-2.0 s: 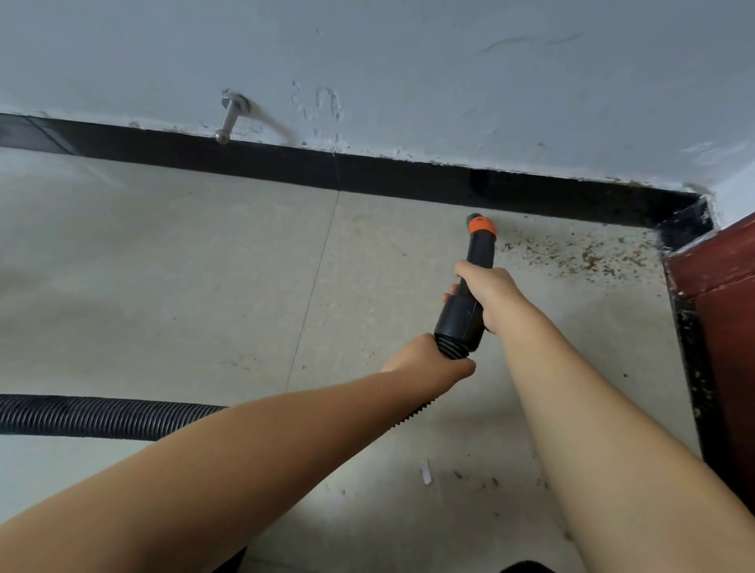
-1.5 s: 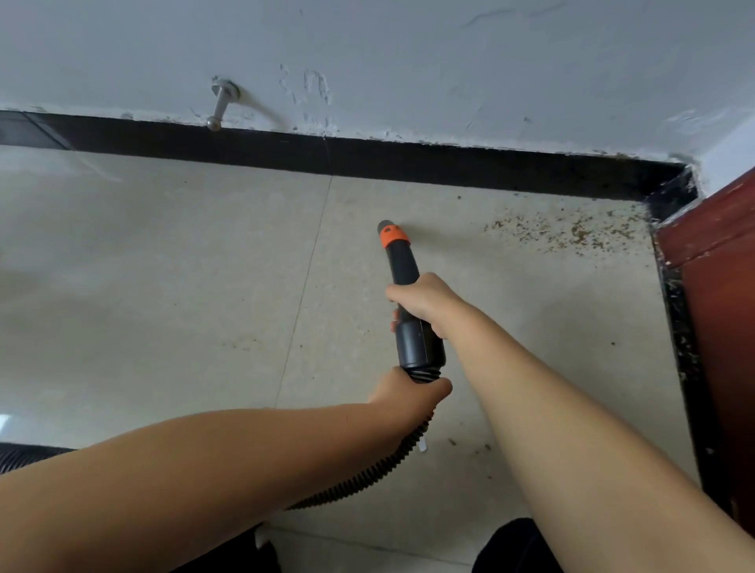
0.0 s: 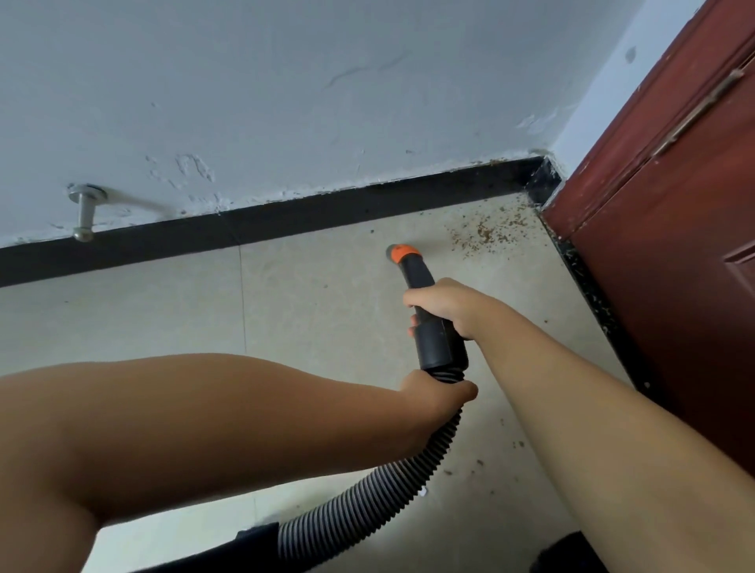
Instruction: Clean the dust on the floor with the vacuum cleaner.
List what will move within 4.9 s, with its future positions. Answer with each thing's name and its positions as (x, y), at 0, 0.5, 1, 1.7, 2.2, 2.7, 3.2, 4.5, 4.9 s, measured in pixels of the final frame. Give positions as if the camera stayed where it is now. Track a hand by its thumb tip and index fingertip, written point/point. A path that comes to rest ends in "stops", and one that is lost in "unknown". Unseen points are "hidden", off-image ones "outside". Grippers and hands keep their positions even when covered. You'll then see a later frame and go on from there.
black ribbed vacuum hose with orange-collared nozzle: (441, 351) (441, 298) (448, 354) (539, 341) (553, 345) (494, 348) (557, 320) (562, 316) (535, 310)
left hand: (470, 381)/(455, 394) (460, 329)/(446, 331) (471, 400)/(455, 397) (560, 386)/(535, 382) (571, 396)/(539, 385) (529, 397)/(509, 404) (585, 362)/(567, 370) (585, 360)/(572, 365) (557, 352)/(544, 358)
right hand: (408, 307)/(414, 305) (426, 253)/(433, 253) (423, 306)/(429, 306) (519, 292)/(528, 296) (536, 294)/(547, 299) (461, 302)/(466, 303) (527, 276)/(534, 280) (530, 269)/(538, 274) (506, 266)/(513, 268)

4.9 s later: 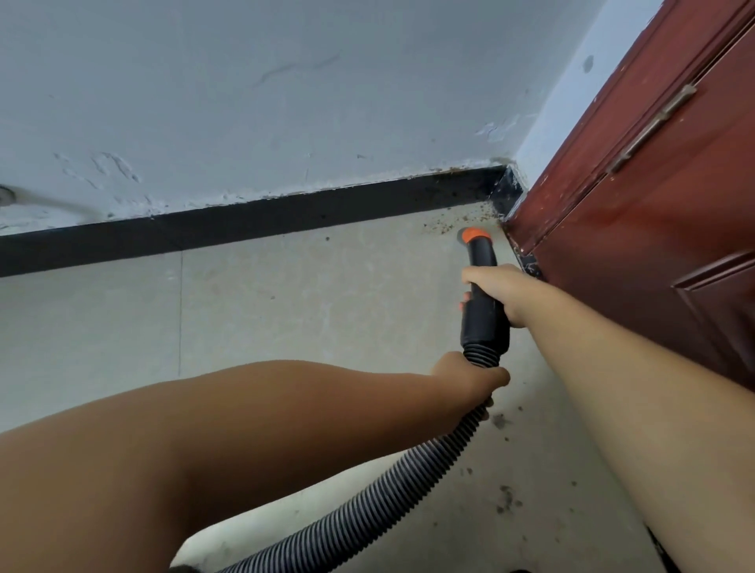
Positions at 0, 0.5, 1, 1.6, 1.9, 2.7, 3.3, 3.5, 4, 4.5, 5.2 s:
black ribbed vacuum hose with orange-collared nozzle: (484, 331) (452, 323) (449, 308) (348, 342) (337, 347) (485, 367) (515, 353) (515, 348) (499, 336) (502, 331) (497, 300)
left hand: (502, 379)/(489, 385) (468, 368)/(458, 372) (464, 348)/(455, 351) (370, 383)/(364, 386) (361, 388)/(355, 391) (497, 421)/(482, 426) (536, 401)/(523, 402) (535, 395)/(522, 395) (520, 378)/(504, 379) (518, 372)/(506, 371) (514, 336)/(500, 338)
right hand: (458, 282)/(466, 284) (427, 276)/(434, 276) (428, 263)/(435, 262) (322, 295)/(330, 290) (308, 299)/(317, 295) (456, 312)/(463, 318) (495, 296)/(500, 297) (493, 293)/(501, 292) (478, 282)/(488, 281) (481, 274)/(488, 277) (480, 253)/(486, 253)

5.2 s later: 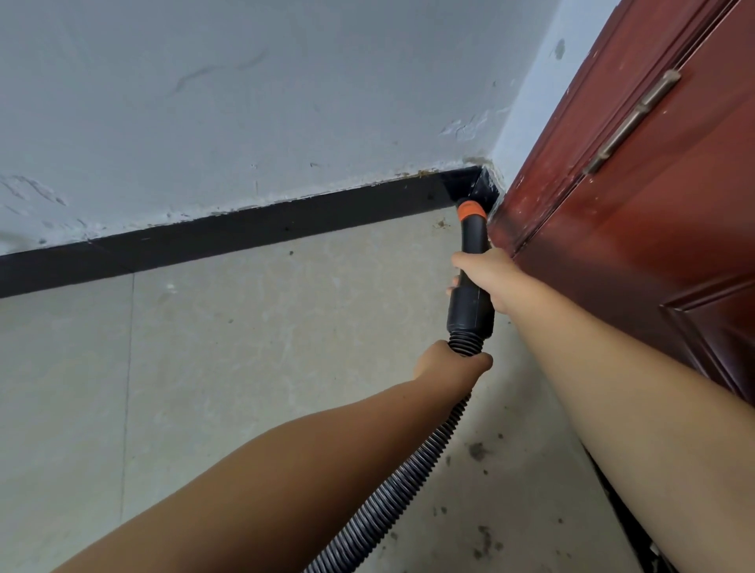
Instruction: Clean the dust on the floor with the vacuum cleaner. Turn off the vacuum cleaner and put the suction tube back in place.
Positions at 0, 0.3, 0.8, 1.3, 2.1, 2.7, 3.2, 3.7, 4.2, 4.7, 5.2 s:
black ribbed vacuum hose with orange-collared nozzle: (470, 319) (454, 331) (484, 326) (493, 350) (523, 389) (406, 345) (308, 412) (393, 436) hidden hidden hidden
left hand: (487, 360)/(472, 363) (471, 376)/(458, 379) (500, 375)/(484, 379) (515, 405)/(497, 411) (551, 454)/(529, 457) (420, 397)/(409, 400) (354, 458)/(345, 469) unknown
right hand: (452, 265)/(459, 264) (430, 279)/(436, 279) (462, 274)/(469, 272) (464, 297)/(472, 294) (488, 330)/(496, 331) (386, 292)/(393, 292) (256, 374)/(266, 371) (330, 388)/(342, 387) unknown

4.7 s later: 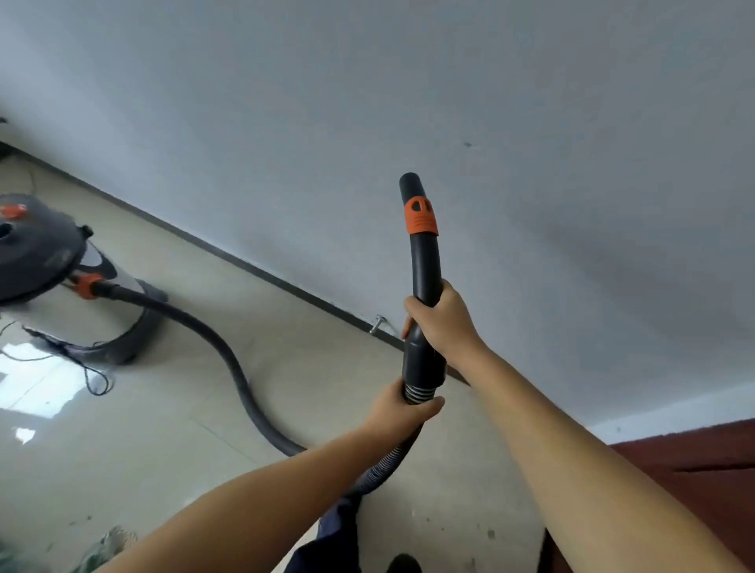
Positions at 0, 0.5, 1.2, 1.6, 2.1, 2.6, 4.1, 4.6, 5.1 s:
black ribbed vacuum hose with orange-collared nozzle: (423, 364) (36, 343) outside outside outside outside outside outside outside
left hand: (440, 401)/(427, 400) (148, 356)/(152, 355) outside outside outside outside outside outside outside
right hand: (406, 304)/(413, 297) outside outside outside outside outside outside outside outside

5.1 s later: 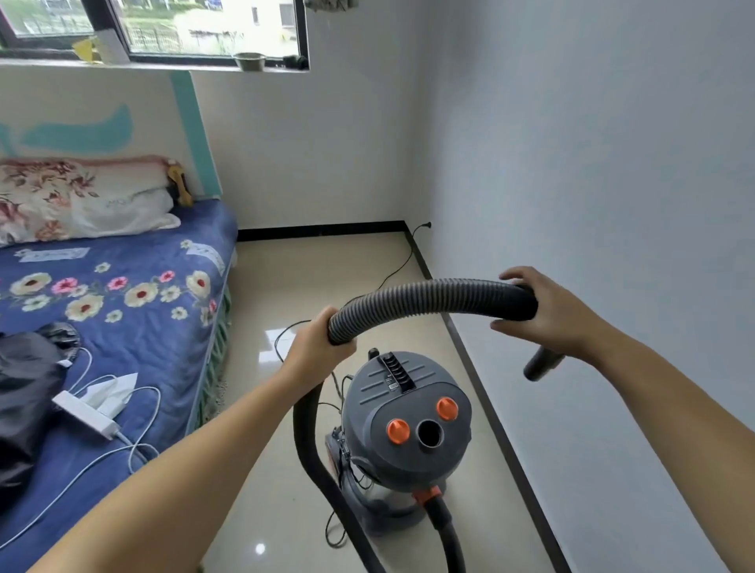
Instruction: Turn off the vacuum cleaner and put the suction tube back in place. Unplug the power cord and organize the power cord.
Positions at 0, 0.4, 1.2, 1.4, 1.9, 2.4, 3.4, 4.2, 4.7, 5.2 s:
black ribbed vacuum hose with orange-collared nozzle: (436, 297) (439, 294) (427, 337) (413, 360) (388, 377) (390, 391) (361, 389) stops
left hand: (352, 344)/(348, 329) (405, 332)/(396, 316) (402, 329)/(400, 318) (401, 342)/(395, 334) (382, 353)/(370, 351) (385, 362)/(366, 349) (343, 290)/(339, 286) (216, 237)/(217, 228) (241, 179)/(242, 175) (246, 136)/(247, 137)
right hand: (492, 326)/(497, 285) (472, 306)/(475, 276) (433, 320)/(437, 312) (416, 334)/(415, 330) (392, 348)/(398, 353) (392, 361)/(399, 365) (376, 291)/(368, 272) (254, 243)/(255, 233) (275, 188)/(277, 188) (268, 140)/(278, 143)

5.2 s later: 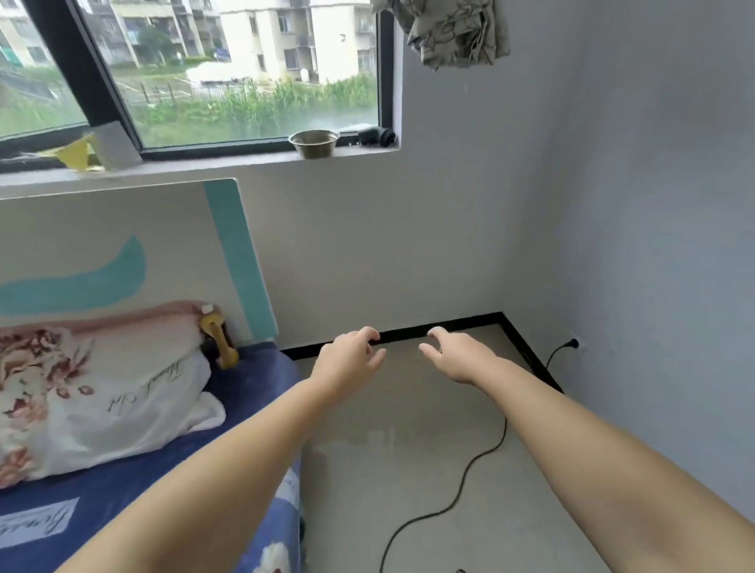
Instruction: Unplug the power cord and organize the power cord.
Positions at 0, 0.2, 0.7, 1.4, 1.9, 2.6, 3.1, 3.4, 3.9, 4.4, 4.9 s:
black power cord with plug: (454, 502) (454, 502) (454, 502) (454, 502) (454, 502) (534, 358) (531, 356) (534, 343) (552, 286) (562, 253) (553, 302)
left hand: (381, 345)/(376, 335) (411, 305)/(409, 297) (467, 230)/(468, 227) (551, 254)/(554, 258) (552, 315)/(558, 317) (563, 349)/(578, 325) (563, 345)/(578, 325) (545, 339)/(563, 345) (589, 292)/(581, 292) (621, 246)/(608, 249) (555, 297)/(548, 302)
right hand: (422, 340)/(429, 330) (441, 307)/(448, 302) (494, 242)/(498, 244) (575, 277)/(582, 287) (567, 334)/(559, 337) (577, 345)/(566, 342) (578, 347)/(568, 345) (576, 331)/(569, 325) (640, 292)/(633, 286) (627, 249)/(611, 254) (546, 350)/(532, 339)

